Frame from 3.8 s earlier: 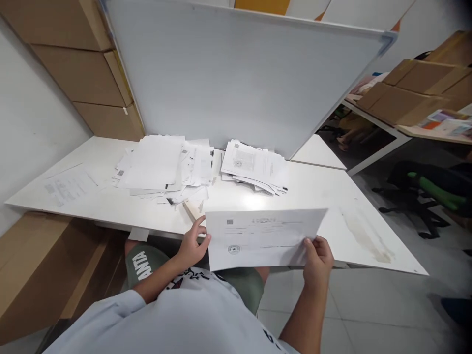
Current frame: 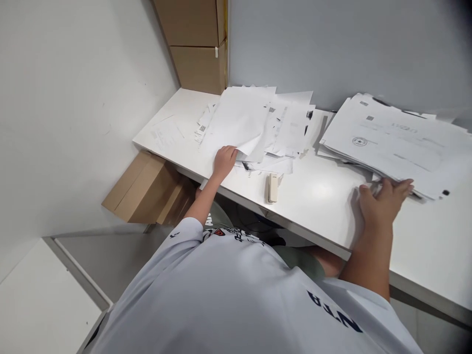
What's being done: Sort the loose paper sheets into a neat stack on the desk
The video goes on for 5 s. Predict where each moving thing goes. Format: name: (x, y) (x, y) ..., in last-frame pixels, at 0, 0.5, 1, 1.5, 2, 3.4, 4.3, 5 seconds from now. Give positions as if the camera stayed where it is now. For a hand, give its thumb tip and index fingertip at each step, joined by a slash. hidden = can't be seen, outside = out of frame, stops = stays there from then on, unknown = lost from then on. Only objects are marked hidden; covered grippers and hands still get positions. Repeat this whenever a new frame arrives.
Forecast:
printed document with black marks along one edge: (240, 120) (223, 94) (207, 179) (201, 173) (203, 169) (218, 156) (276, 200) (304, 252)
left hand: (236, 149)/(239, 152) (190, 141)/(199, 137) unknown
right hand: (359, 187)/(379, 178) (349, 185)/(357, 178) (227, 201)/(223, 208) (263, 172)/(286, 157) (220, 185)/(207, 184) (255, 168)/(262, 162) (332, 207)/(335, 190) (355, 257)/(354, 241)

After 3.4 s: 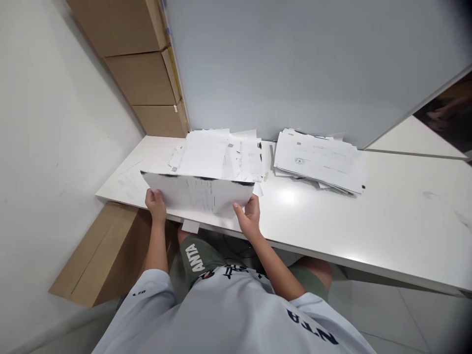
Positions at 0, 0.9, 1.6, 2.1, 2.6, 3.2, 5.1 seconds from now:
printed document with black marks along one edge: (199, 198) (262, 229) (305, 277) (308, 271) (318, 260) (301, 249) (332, 172)
left hand: (157, 190)/(159, 195) (210, 229)/(205, 234) (249, 261)/(239, 269) (254, 257)/(246, 266) (255, 236)/(250, 229) (268, 224)/(270, 210) (220, 191)/(215, 180)
right hand: (236, 203)/(241, 196) (309, 225)/(305, 208) (346, 267)/(338, 249) (346, 262)/(340, 246) (353, 253)/(349, 241) (340, 243)/(338, 232) (400, 207)/(399, 204)

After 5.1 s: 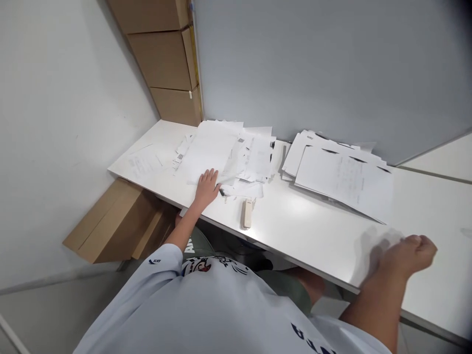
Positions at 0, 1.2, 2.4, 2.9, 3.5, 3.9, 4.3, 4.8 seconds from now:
printed form with black smudged edge: (206, 155) (198, 151) (217, 189) (221, 188) (220, 186) (220, 186) (216, 185) (214, 190)
white sheet with QR code: hidden hidden (190, 157) (189, 170) (170, 176) (165, 172) stops
left hand: (220, 184)/(218, 172) (152, 194)/(160, 188) (187, 206)/(188, 207) (191, 203)/(195, 192) (169, 193)/(163, 184) (183, 208)/(184, 206) (182, 206)/(179, 202) (181, 215)/(172, 210)
right hand: (418, 236)/(419, 232) (220, 232)/(213, 230) (212, 234)/(204, 234) (223, 223)/(219, 217) (213, 232)/(218, 214) (210, 231)/(215, 214) (206, 228)/(206, 212) (218, 239)/(211, 229)

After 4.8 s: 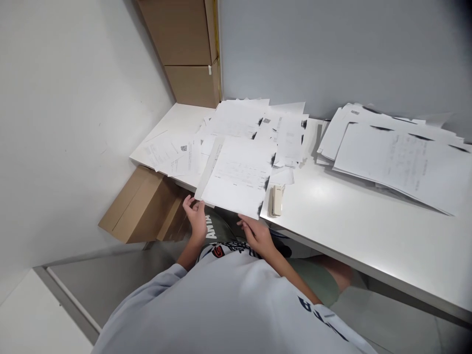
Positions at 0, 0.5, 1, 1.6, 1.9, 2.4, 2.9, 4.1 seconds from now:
printed form with black smudged edge: (237, 175) (237, 174) (231, 173) (210, 157) (243, 169) (251, 163) (290, 238) (311, 262)
left hand: (204, 202)/(194, 196) (207, 193)/(202, 192) (206, 195)/(205, 192) (193, 187)/(193, 188) (200, 177)/(199, 177) (204, 173)/(202, 167) (241, 219)/(241, 219) (254, 223)/(248, 222)
right hand: (244, 225)/(236, 215) (249, 223)/(246, 206) (245, 221)/(241, 205) (260, 211)/(260, 191) (281, 162)/(295, 142) (295, 176)/(294, 176) (345, 264)/(347, 261) (360, 299)/(356, 293)

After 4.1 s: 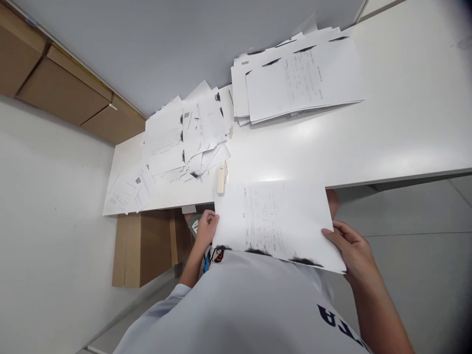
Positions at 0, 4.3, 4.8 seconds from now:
printed form with black smudged edge: (274, 221) (273, 97) (273, 97)
left hand: (218, 216)/(215, 217) (154, 177)/(162, 179) (182, 173)/(176, 163)
right hand: (320, 231)/(322, 225) (326, 120)/(339, 105) (326, 121)/(335, 110)

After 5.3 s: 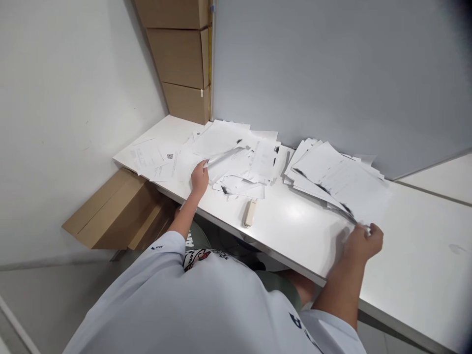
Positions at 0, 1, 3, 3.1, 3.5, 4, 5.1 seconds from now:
printed form with black smudged edge: (223, 148) (207, 191) (197, 171) (191, 157) (234, 156) (376, 250) (351, 234)
left hand: (205, 165)/(208, 159) (169, 211)/(174, 210) (166, 195)/(167, 195) (161, 190)/(163, 187) (203, 181)/(201, 173) (296, 226)/(296, 224) (298, 207)/(297, 214)
right hand: (359, 225)/(370, 220) (219, 223)/(214, 225) (245, 227)/(240, 215) (261, 230)/(263, 216) (285, 264)/(296, 252) (424, 290)/(451, 287) (432, 311)/(449, 295)

